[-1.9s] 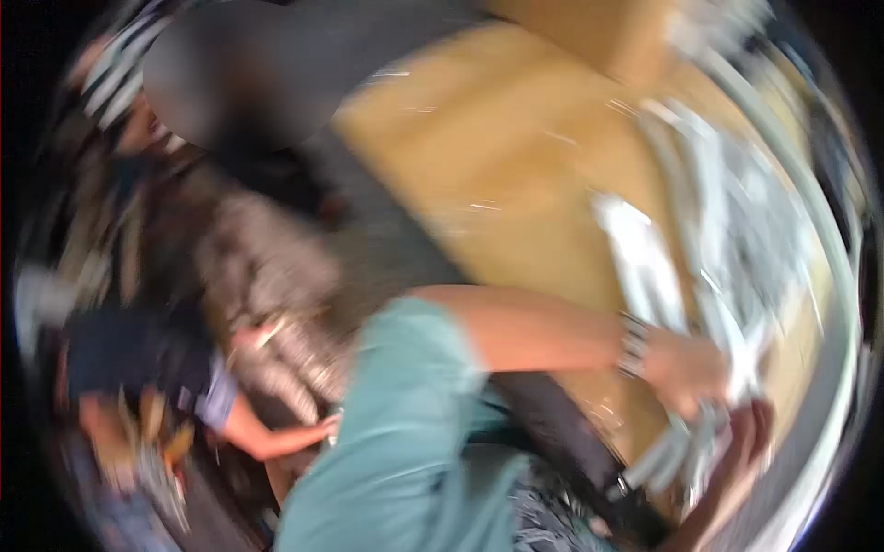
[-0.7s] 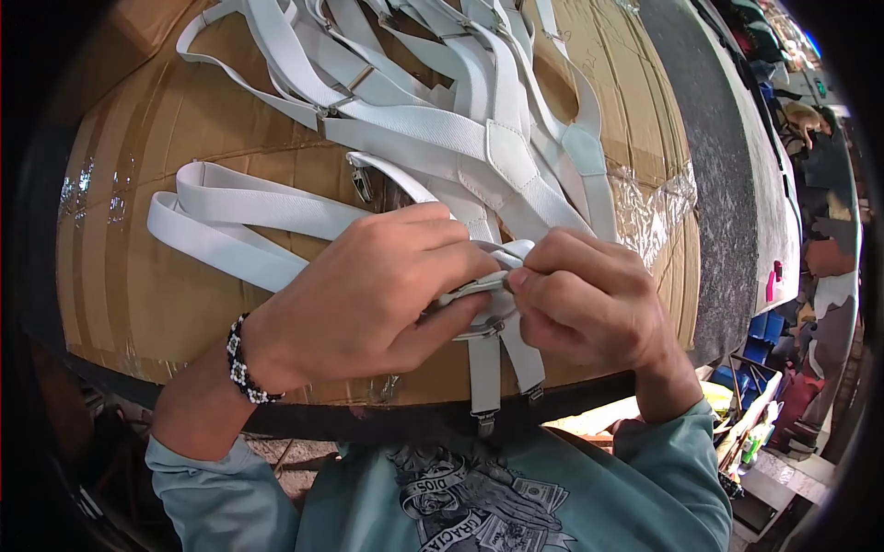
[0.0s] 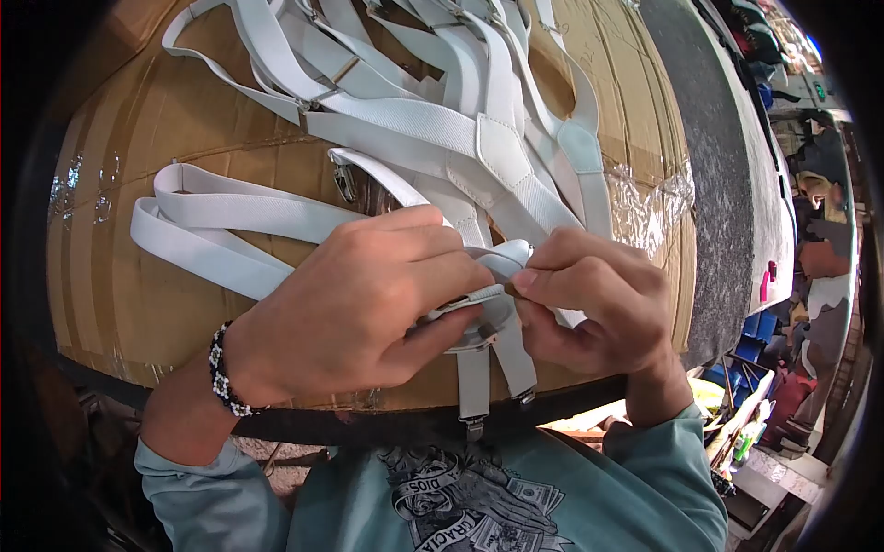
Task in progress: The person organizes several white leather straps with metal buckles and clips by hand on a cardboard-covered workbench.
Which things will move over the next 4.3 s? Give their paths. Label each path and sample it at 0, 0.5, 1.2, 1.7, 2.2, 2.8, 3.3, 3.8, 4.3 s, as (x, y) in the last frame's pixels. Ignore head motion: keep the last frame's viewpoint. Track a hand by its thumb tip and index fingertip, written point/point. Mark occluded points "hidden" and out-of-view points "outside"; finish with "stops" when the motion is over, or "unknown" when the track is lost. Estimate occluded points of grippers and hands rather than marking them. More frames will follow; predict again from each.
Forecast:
white suspenders with leather patch and metal clips: (467, 298) (490, 335) (436, 216) (422, 195) (412, 165) (435, 164) (440, 171) (447, 185) (444, 186)
small brown rubber lump: (512, 288) (534, 336) (481, 206) (465, 186) (477, 172) (482, 175) (486, 171) (478, 176) (463, 184)
left hand: (454, 321)/(485, 283) (473, 344)/(502, 313) (412, 248)/(443, 198) (417, 227)/(468, 156) (372, 182)/(448, 113) (376, 182)/(458, 119) (388, 189)/(456, 130) (408, 208)/(450, 154) (406, 211)/(450, 162)
right hand: (516, 310)/(542, 297) (529, 330)/(555, 335) (489, 222)/(494, 196) (485, 201)/(477, 171) (489, 186)/(479, 154) (497, 187)/(487, 157) (500, 184)/(492, 154) (492, 193)/(474, 155) (476, 198)/(465, 164)

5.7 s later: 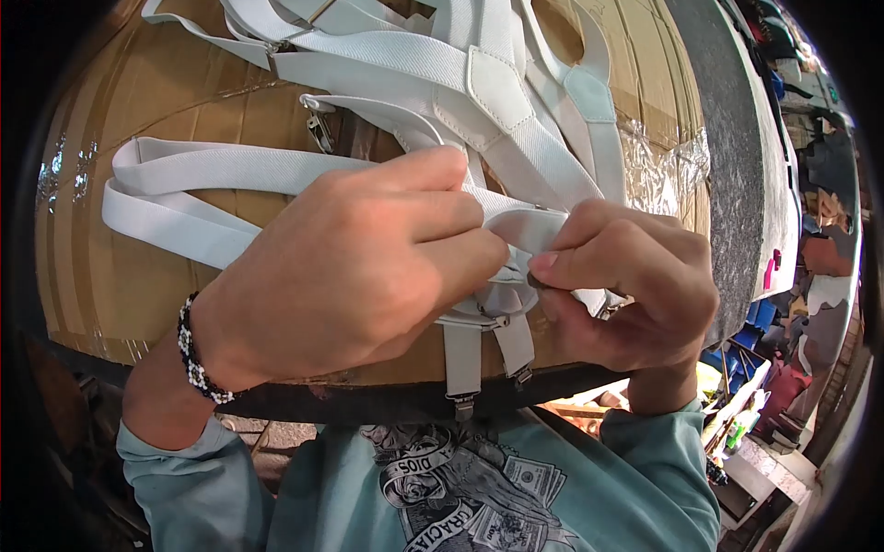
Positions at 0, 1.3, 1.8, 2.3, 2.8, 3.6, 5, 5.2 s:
white suspenders with leather patch and metal clips: (508, 265) (506, 272) (491, 280) (489, 283) (498, 277) (498, 281) (511, 213) (499, 209)
small brown rubber lump: (536, 279) (537, 270) (509, 282) (513, 289) (535, 267) (539, 279) (594, 260) (604, 230)
left hand: (439, 293)/(493, 245) (436, 291)/(491, 253) (431, 289)/(489, 255) (433, 291)/(491, 262) (439, 300)/(496, 264) (434, 294)/(497, 261) (455, 174)/(519, 113) (479, 178)/(509, 91)
right hand: (539, 288)/(543, 273) (545, 280)/(548, 264) (537, 278)/(536, 267) (531, 285)/(531, 277) (546, 281)/(545, 264) (556, 285)/(553, 266) (595, 261)/(602, 229) (608, 243)/(601, 209)

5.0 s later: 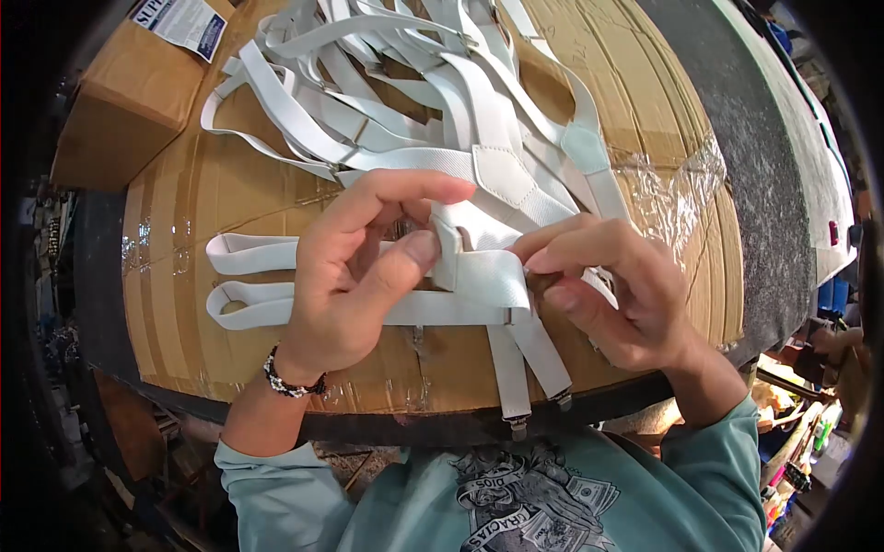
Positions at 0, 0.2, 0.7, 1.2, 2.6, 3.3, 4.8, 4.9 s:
white suspenders with leather patch and metal clips: (463, 259) (447, 260) (433, 241) (442, 247) (506, 311) (509, 313) (491, 313) (492, 312)
small brown rubber lump: (543, 280) (549, 255) (549, 268) (552, 275) (538, 291) (539, 291) (517, 313) (517, 311)
left hand: (421, 242)/(454, 190) (430, 243)/(437, 181) (401, 210)/(430, 181) (420, 207)/(454, 190) (471, 321)/(520, 271) (457, 332)/(524, 278) (476, 322)/(521, 286) (478, 321)/(522, 286)
right hand: (550, 281)/(540, 255) (557, 264)/(540, 240) (557, 277)/(543, 246) (564, 293)/(552, 254) (549, 304)/(539, 277) (551, 299)/(539, 288) (536, 314)/(519, 301) (538, 313)/(523, 301)

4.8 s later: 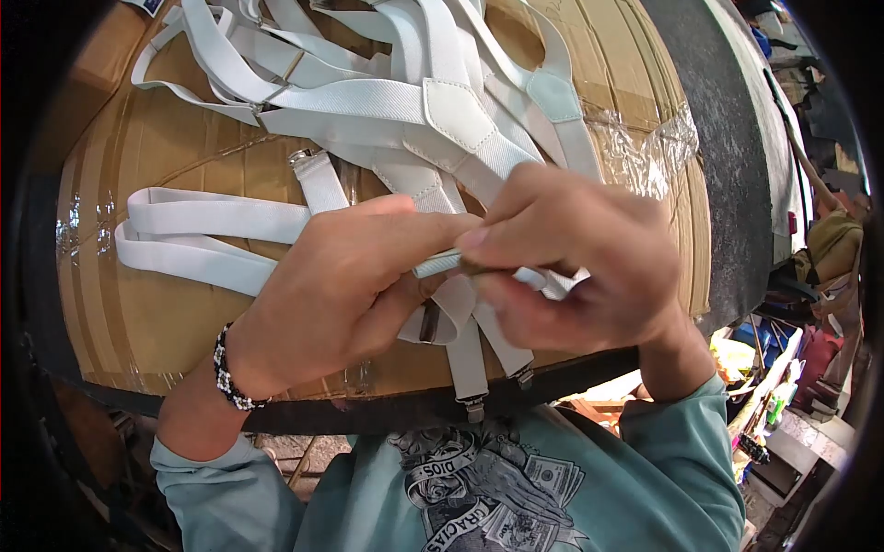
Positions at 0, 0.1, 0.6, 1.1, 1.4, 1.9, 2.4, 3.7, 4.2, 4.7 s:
white suspenders with leather patch and metal clips: (437, 265) (438, 263) (445, 256) (446, 266) (446, 274) (434, 271) (423, 222) (406, 268) (427, 375) (415, 316)
small brown rubber lump: (472, 262) (471, 259) (484, 246) (505, 233) (482, 258) (536, 191) (549, 171) (594, 240) (603, 372) (559, 404)
left hand: (418, 277)/(475, 231) (420, 275)/(476, 230) (418, 275)/(480, 223) (417, 278)/(480, 231) (430, 277)/(483, 237) (475, 293)/(509, 256) (467, 254)/(463, 224) (362, 215)/(403, 150) (378, 374)/(393, 321) (314, 305)/(351, 266)
right hand: (495, 265)/(478, 244) (497, 264)/(482, 246) (502, 254)/(488, 234) (522, 243)/(509, 216) (507, 265)/(498, 243) (554, 212)/(545, 183) (566, 182)/(544, 155) (580, 274)/(566, 238) (609, 386)/(584, 349) (569, 410)/(558, 396)

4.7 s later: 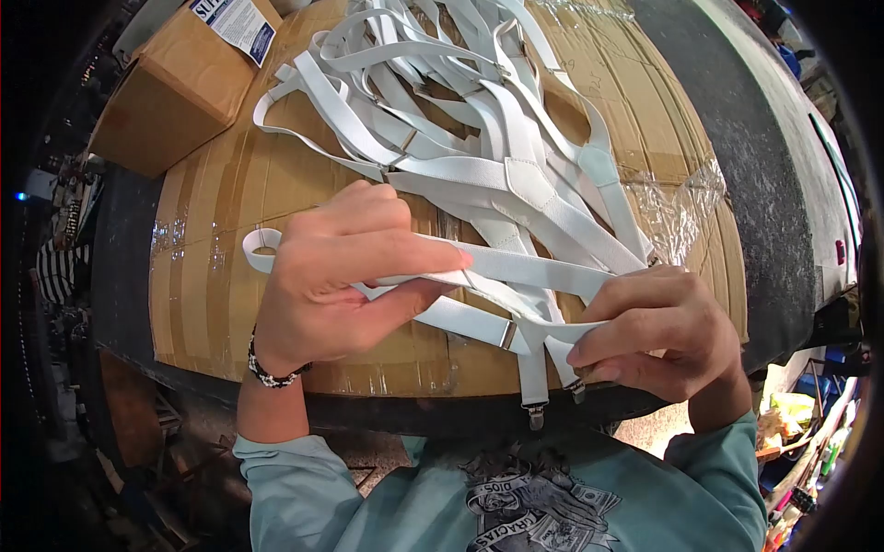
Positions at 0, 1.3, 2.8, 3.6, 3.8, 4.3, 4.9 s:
white suspenders with leather patch and metal clips: (490, 295) (514, 288) (541, 290) (518, 275) (537, 282) (536, 284) (511, 265)
small brown rubber lump: (586, 370) (573, 348) (553, 282) (578, 281) (579, 277) (553, 278) (567, 308)
left hand: (425, 292)/(457, 258) (477, 296)/(496, 267) (510, 303)/(513, 272) (494, 274)/(508, 241) (502, 290)/(521, 249) (507, 300)/(511, 260) (484, 267)/(495, 227)
right hand: (594, 378)/(583, 360) (588, 350)/(580, 338) (553, 295)/(557, 265) (579, 286)/(577, 275) (580, 287)/(583, 259) (557, 290)/(560, 264) (566, 319)/(569, 301)

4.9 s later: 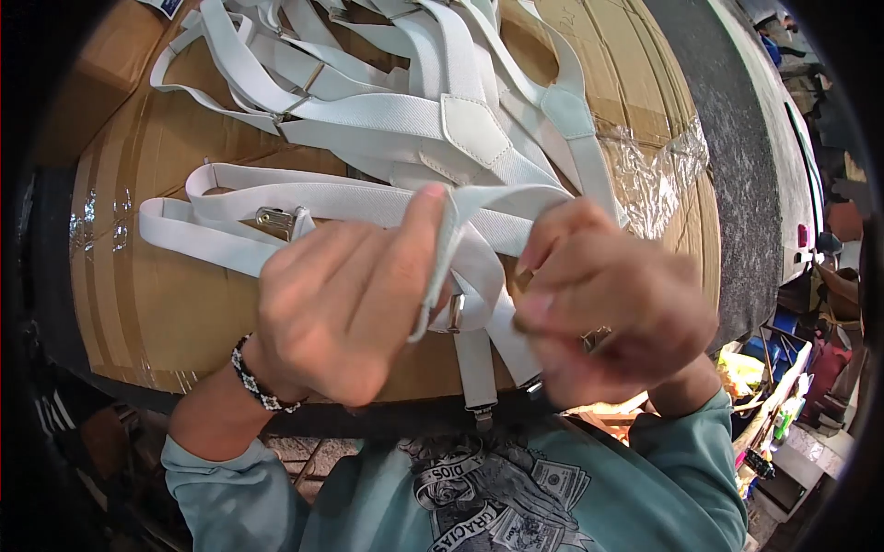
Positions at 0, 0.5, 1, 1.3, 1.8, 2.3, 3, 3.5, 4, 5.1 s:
white suspenders with leather patch and metal clips: (445, 251) (484, 277) (464, 257) (482, 269) (487, 259) (483, 267) (453, 249) (451, 320) (479, 244) (440, 222)
small brown rubber lump: (529, 317) (508, 282) (546, 289) (508, 279) (482, 309) (507, 264) (530, 291) (513, 230) (634, 217) (523, 239)
left hand: (407, 249)/(421, 194) (429, 291)/(456, 223) (418, 268)/(430, 204) (430, 284)/(441, 221) (437, 286)/(432, 243) (431, 288)/(444, 214) (438, 252)/(451, 215) (503, 372)/(446, 305) (429, 273)/(448, 222) (375, 217)/(426, 165)
right hand: (524, 329)/(533, 313) (511, 291)/(526, 261) (535, 303)/(547, 271) (514, 292)/(527, 261) (497, 316)/(492, 305) (515, 290)/(522, 259) (530, 306)/(527, 256) (539, 240)/(514, 195) (645, 248)/(624, 165) (547, 251)/(531, 210)

